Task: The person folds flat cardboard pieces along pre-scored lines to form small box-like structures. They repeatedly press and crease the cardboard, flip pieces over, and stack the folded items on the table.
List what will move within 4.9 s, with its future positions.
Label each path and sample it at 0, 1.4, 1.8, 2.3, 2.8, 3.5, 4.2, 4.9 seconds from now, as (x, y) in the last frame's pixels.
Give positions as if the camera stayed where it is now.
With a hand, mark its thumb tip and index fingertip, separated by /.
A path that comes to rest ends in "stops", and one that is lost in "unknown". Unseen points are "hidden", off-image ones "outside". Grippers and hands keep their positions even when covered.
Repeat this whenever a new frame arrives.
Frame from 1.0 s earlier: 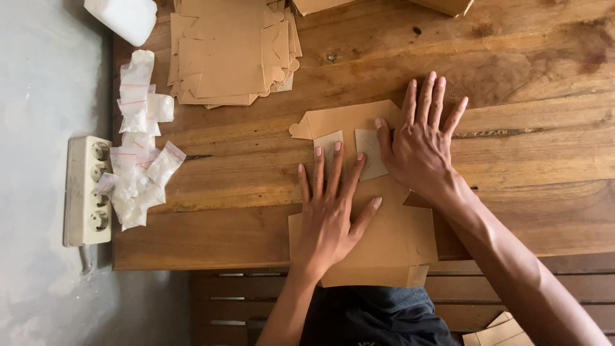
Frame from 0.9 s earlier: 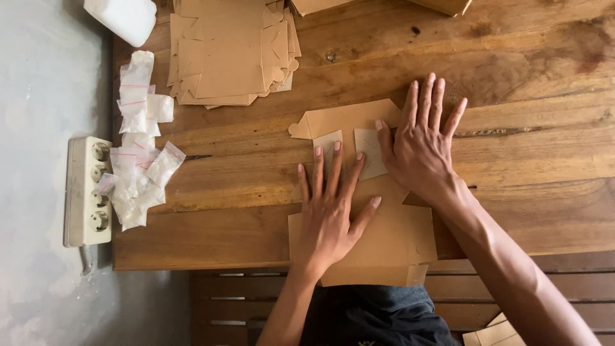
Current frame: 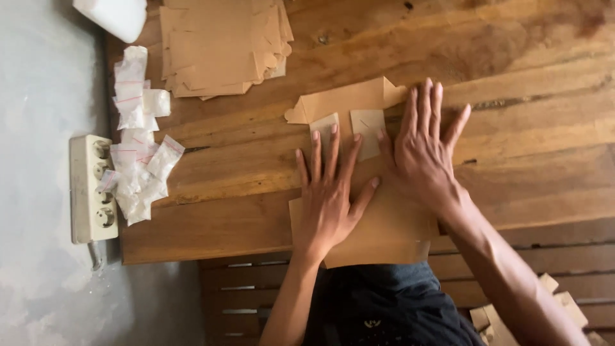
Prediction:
left hand: (378, 182)/(358, 135) (314, 148)/(274, 128) (310, 120)/(268, 101) (312, 142)/(270, 123) (313, 150)/(268, 132) (311, 121)/(268, 103) (315, 142)/(274, 121) (314, 126)/(280, 93)
right hand: (381, 132)/(415, 88) (356, 169)/(320, 139) stops

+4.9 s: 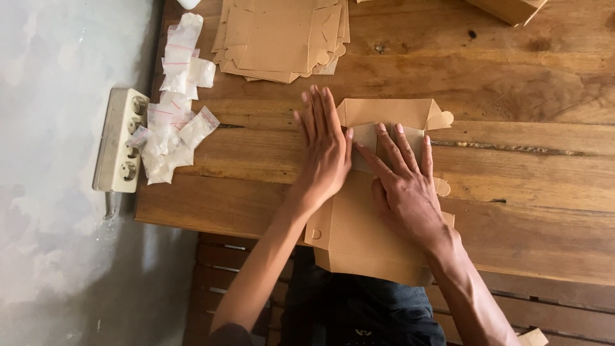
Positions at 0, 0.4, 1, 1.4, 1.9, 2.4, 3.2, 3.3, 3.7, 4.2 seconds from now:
flat brown die-cut cardboard box blank: (381, 189) (381, 192) (382, 190) (381, 189) (382, 190) (383, 191) (331, 117) (339, 161) (357, 179) (354, 181)
left hand: (349, 131)/(326, 92) (348, 161)/(308, 122) (352, 125)/(313, 86) (351, 132)/(318, 94) (370, 186)/(333, 129) (334, 157)/(331, 133) (307, 149)/(340, 153) (373, 210)/(381, 207) (386, 211)/(388, 172) (389, 220)/(383, 164)
right hand: (382, 182)/(358, 145) (380, 182)/(357, 148) (381, 182)/(358, 146) (383, 183)/(358, 146) (382, 168)/(386, 137) (441, 170)/(443, 139) (470, 161)/(470, 138) (488, 162)/(485, 143) (438, 160)/(430, 135) (404, 131)/(408, 114)

